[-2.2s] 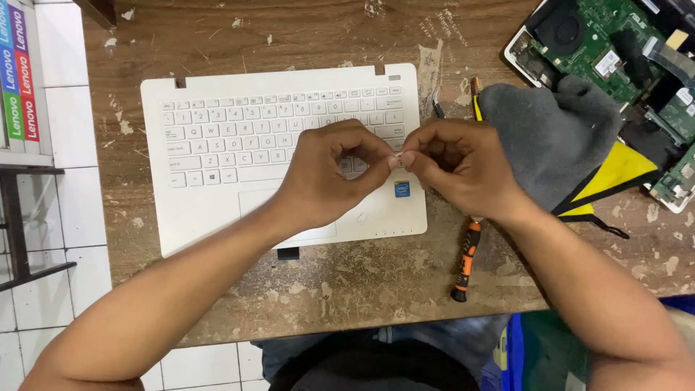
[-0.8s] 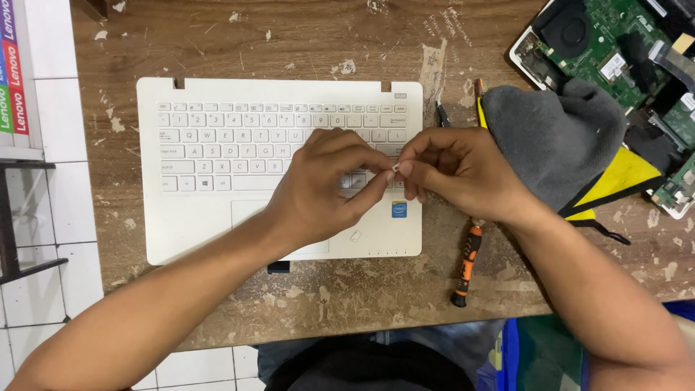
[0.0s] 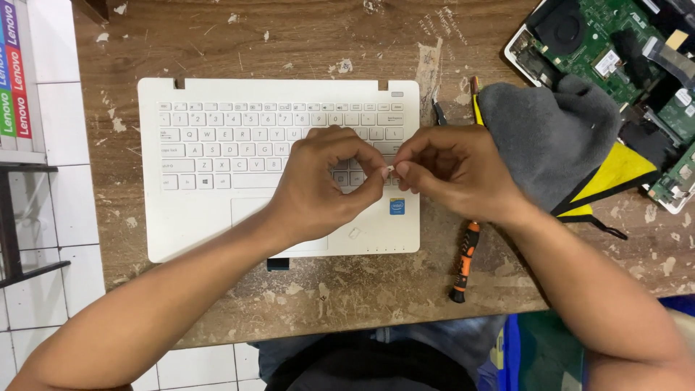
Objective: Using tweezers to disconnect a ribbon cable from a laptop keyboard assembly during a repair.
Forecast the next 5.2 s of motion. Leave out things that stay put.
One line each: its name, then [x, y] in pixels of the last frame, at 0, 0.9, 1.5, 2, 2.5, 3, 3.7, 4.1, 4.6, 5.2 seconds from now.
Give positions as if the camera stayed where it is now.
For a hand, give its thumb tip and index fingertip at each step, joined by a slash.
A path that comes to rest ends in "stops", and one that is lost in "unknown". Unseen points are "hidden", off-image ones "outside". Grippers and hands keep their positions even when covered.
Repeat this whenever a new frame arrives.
white laptop keyboard assembly: [280, 168] [280, 168] [280, 168] [280, 168] [281, 157] stops
tiny white key hinge clip: [390, 169] [396, 175] [396, 176] [394, 172] [404, 154] [394, 158] [385, 161] [385, 162] [385, 159] [389, 149]
left hand: [382, 171]/[385, 175] [391, 180]/[390, 181] [392, 178]/[391, 179] [388, 176]/[393, 168] [386, 227]/[390, 142] [391, 171]/[391, 154] [378, 168]/[380, 164] [378, 168]/[379, 167] [378, 165]/[381, 164] [374, 162]/[378, 144]
right hand: [400, 169]/[394, 167] [397, 173]/[397, 182] [395, 170]/[398, 176] [398, 171]/[401, 168] [406, 159]/[403, 152] [398, 157]/[411, 143] [391, 163]/[393, 160] [386, 164]/[393, 160] [389, 160]/[392, 156] [396, 151]/[398, 150]

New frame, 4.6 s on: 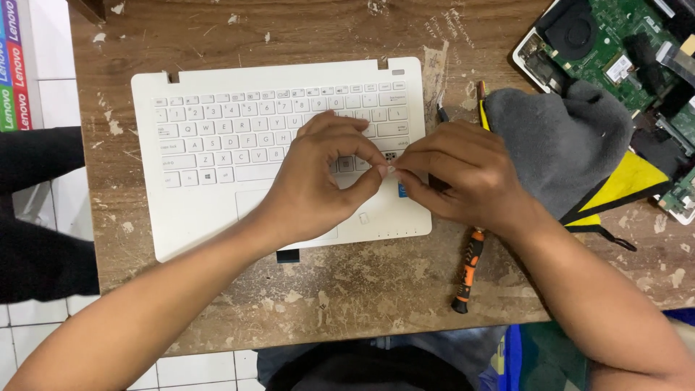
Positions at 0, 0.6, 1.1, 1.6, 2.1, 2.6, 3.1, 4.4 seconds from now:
black curved tweezers: [443, 114] [443, 114] [443, 114] [443, 114] [443, 114] [443, 114] [453, 130] [424, 152]
left hand: [383, 172]/[385, 172] [378, 169]/[383, 151] [378, 175]/[385, 157] [383, 175]/[384, 155] [378, 174]/[385, 156] [374, 160]/[379, 160] [384, 176]/[390, 154] [381, 174]/[387, 155]
right hand: [393, 168]/[397, 164] [401, 158]/[402, 158] [400, 160]/[395, 155] [403, 160]/[396, 156] [413, 160]/[410, 153] [454, 126]/[447, 117] [447, 150]/[458, 126] [432, 155]/[453, 156]

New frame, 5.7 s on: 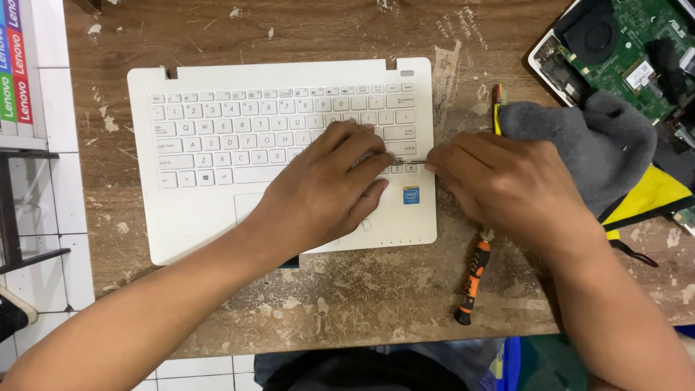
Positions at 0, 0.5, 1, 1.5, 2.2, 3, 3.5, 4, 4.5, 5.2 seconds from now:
black curved tweezers: [422, 162] [423, 161] [424, 161] [444, 154] [435, 159] [434, 160] [433, 160] [433, 158] [433, 158] [428, 160]
left hand: [387, 182]/[390, 162] [387, 180]/[390, 162] [384, 180]/[391, 164] [380, 175]/[389, 161] [387, 181]/[387, 167] [363, 167]/[384, 164] [381, 178]/[385, 163] [384, 181]/[384, 164] [379, 168]/[383, 164] [384, 181]/[391, 161]
right hand: [438, 162]/[445, 164] [435, 163]/[443, 159] [436, 161]/[442, 156] [448, 159]/[449, 149] [440, 159]/[447, 155] [438, 161]/[446, 159] [437, 159]/[446, 158] [436, 159]/[444, 158] [440, 159]/[448, 158] [439, 156]/[450, 163]

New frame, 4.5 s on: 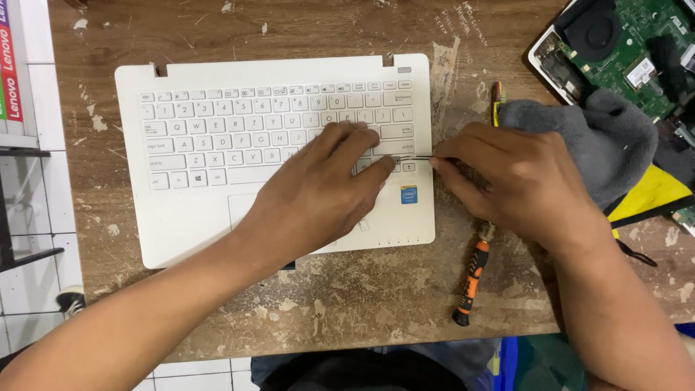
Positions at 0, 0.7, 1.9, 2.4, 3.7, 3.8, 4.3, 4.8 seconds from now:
black curved tweezers: [431, 157] [425, 160] [424, 161] [423, 158] [423, 156] [423, 157] [425, 158] [451, 150]
left hand: [375, 167]/[380, 164] [381, 181]/[388, 161] [373, 167]/[386, 164] [381, 178]/[390, 155] [338, 190]/[398, 155] [343, 189]/[396, 154] [374, 184]/[389, 160] [372, 181]/[391, 160]

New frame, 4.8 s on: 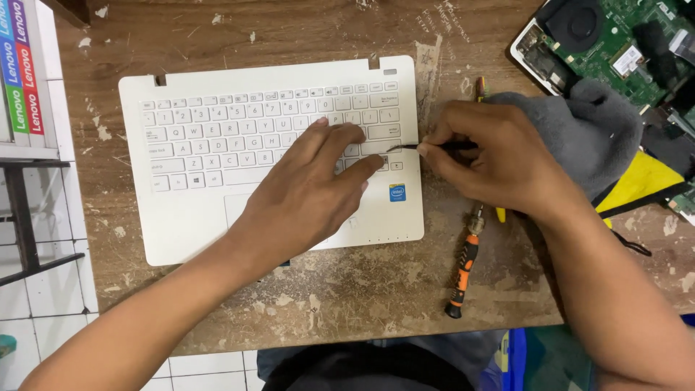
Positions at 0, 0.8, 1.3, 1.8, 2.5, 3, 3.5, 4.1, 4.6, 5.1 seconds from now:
black curved tweezers: [434, 146] [411, 155] [410, 156] [435, 162] [441, 156] stops
right hand: [425, 148]/[442, 151] [419, 156]/[432, 163] [424, 155]/[439, 164] [422, 159]/[444, 167] [420, 154]/[426, 162] [414, 156]/[429, 167] stops

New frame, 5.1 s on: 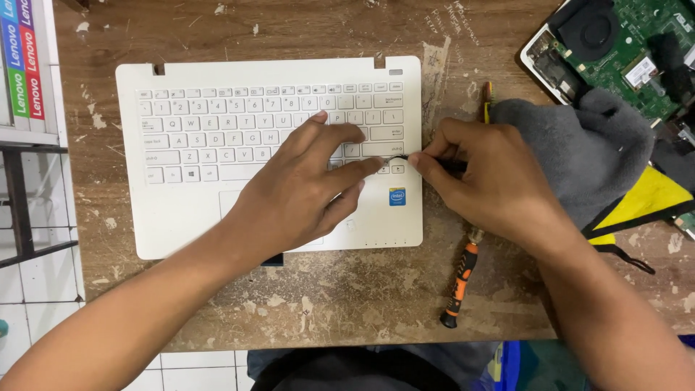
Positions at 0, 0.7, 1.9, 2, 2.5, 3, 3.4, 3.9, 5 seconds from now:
black curved tweezers: [442, 163] [441, 163] [436, 131] [436, 130] [432, 130] [432, 130] [432, 130] [432, 130] hidden
small white keycap: [351, 224] [351, 224] [351, 224] [351, 227] [373, 203] [379, 190] [380, 183] [380, 165] [379, 164]
left hand: [361, 182]/[378, 162] [359, 182]/[375, 160] [352, 242]/[352, 218] [352, 240]/[350, 224] [372, 206]/[367, 199] [377, 199]/[372, 191] [380, 189]/[375, 174] [369, 185]/[367, 167] [369, 182]/[371, 170]
right hand: [417, 160]/[431, 169] [418, 160]/[436, 172] [434, 140]/[458, 146] [430, 140]/[457, 144] [392, 185]/[394, 180] [384, 195]/[383, 176] [385, 188]/[386, 177] [392, 167]/[388, 163] [405, 163]/[384, 165]

